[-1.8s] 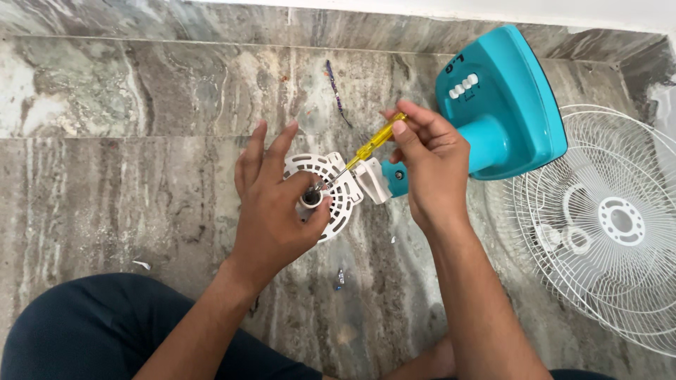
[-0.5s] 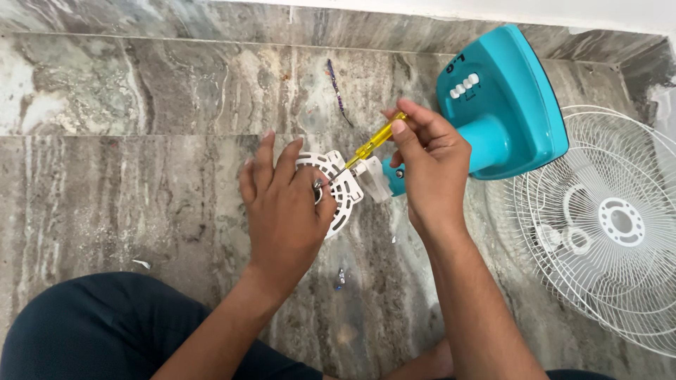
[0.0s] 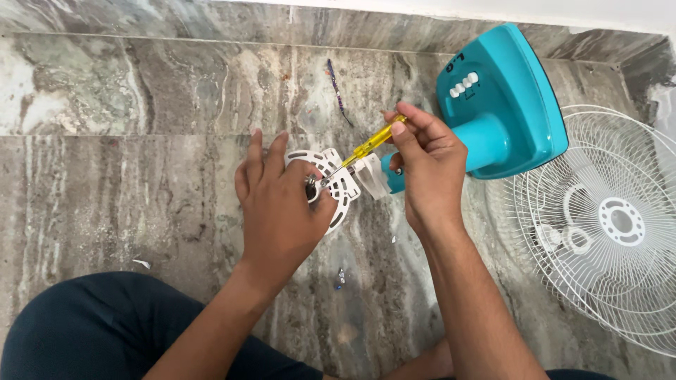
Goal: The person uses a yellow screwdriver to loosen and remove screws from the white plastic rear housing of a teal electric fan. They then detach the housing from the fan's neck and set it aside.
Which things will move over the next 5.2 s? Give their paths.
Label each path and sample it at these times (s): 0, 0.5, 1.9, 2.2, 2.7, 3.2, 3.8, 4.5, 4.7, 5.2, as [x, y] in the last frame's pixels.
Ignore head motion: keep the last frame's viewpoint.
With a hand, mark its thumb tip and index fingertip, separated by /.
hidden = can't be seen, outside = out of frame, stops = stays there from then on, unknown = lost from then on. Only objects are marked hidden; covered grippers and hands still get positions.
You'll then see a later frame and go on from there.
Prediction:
yellow screwdriver: [364, 149] [371, 141] [331, 170] [329, 167] [334, 164] [335, 163] [334, 167] [334, 164] stops
left hand: [325, 192]/[313, 175] [328, 195]/[313, 171] [318, 199]/[307, 154] [318, 198]/[309, 159] [319, 198]/[316, 166] [318, 197]/[313, 167] [319, 198]/[314, 168] [319, 196]/[314, 169] [319, 197]/[315, 170] [322, 197]/[319, 175]
right hand: [400, 127]/[399, 110] [408, 118]/[412, 93] [339, 165]/[341, 146] [336, 169]/[340, 148] [346, 156]/[352, 137] [350, 154]/[353, 135] [343, 161]/[352, 147] [351, 157]/[351, 138] [347, 159]/[353, 144] [356, 153]/[358, 136]

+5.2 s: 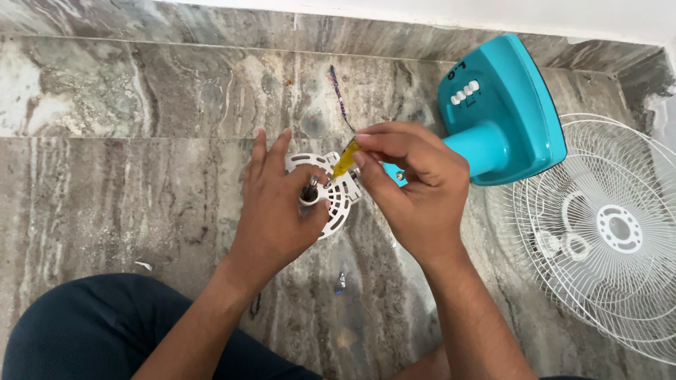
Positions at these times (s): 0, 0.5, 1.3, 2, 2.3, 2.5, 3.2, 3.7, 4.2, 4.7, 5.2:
yellow screwdriver: [341, 168] [344, 166] [341, 169] [358, 167] [364, 164] [365, 165] [379, 177] [374, 170] [373, 200] [361, 215] [371, 204]
right hand: [360, 159]/[362, 143] [365, 156]/[368, 131] [357, 162]/[357, 139] [376, 145]/[387, 126] [386, 140]/[401, 128] [389, 141]/[405, 132] [410, 163]/[430, 163] [400, 152]/[409, 148] [395, 205]/[399, 205] [378, 223]/[380, 236] [390, 213]/[393, 225]

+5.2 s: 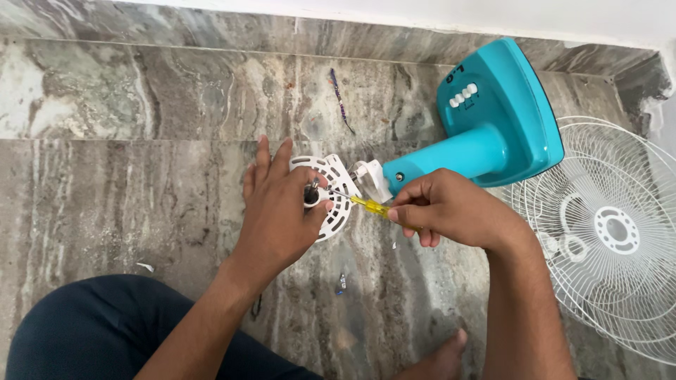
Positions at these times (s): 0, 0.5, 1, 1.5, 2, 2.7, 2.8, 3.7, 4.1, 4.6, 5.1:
yellow screwdriver: [372, 206] [371, 204] [372, 202] [373, 203] [372, 200] [374, 153] [366, 167] [345, 174] [344, 173] stops
right hand: [391, 215]/[394, 227] [386, 215]/[387, 222] [388, 212]/[389, 221] [391, 213]/[387, 216] [394, 209]/[388, 210] [398, 155]/[404, 139] [393, 148]/[403, 132] [348, 167]/[354, 144] [321, 186]/[329, 170] [352, 164]/[357, 140] [356, 166]/[352, 146]

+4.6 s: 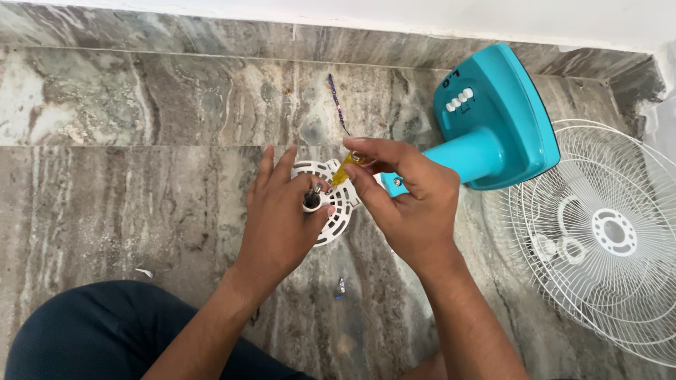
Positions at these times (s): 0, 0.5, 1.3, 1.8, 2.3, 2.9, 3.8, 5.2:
left hand: [332, 212]/[321, 187] [330, 211]/[323, 186] [330, 213]/[319, 190] [330, 213]/[321, 190] [330, 213]/[319, 189] [330, 213]/[319, 190] [330, 214]/[317, 191] [331, 218]/[308, 165]

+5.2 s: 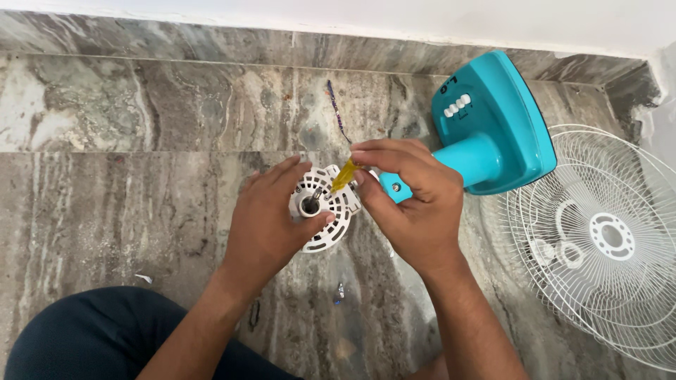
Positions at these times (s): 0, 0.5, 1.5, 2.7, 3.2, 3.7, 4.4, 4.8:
left hand: [329, 219]/[307, 166] [330, 214]/[304, 198] stops
right hand: [356, 175]/[356, 158] [352, 179]/[353, 160] [356, 178]/[356, 160] [341, 181]/[358, 167] [341, 183]/[332, 153] [343, 180]/[347, 151] [348, 181]/[343, 147] [341, 180]/[336, 152]

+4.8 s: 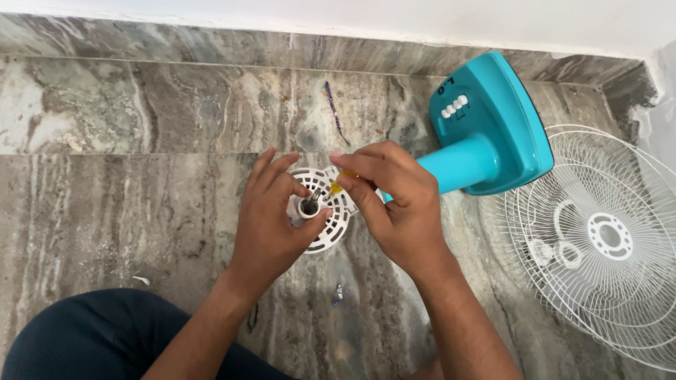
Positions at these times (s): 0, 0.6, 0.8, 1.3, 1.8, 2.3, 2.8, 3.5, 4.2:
right hand: [341, 180]/[335, 152] [353, 177]/[349, 149] [346, 175]/[348, 152] [348, 183]/[341, 155] [342, 182]/[330, 149] [336, 179]/[342, 145] [342, 180]/[345, 152] [338, 180]/[344, 149] [335, 186]/[337, 151]

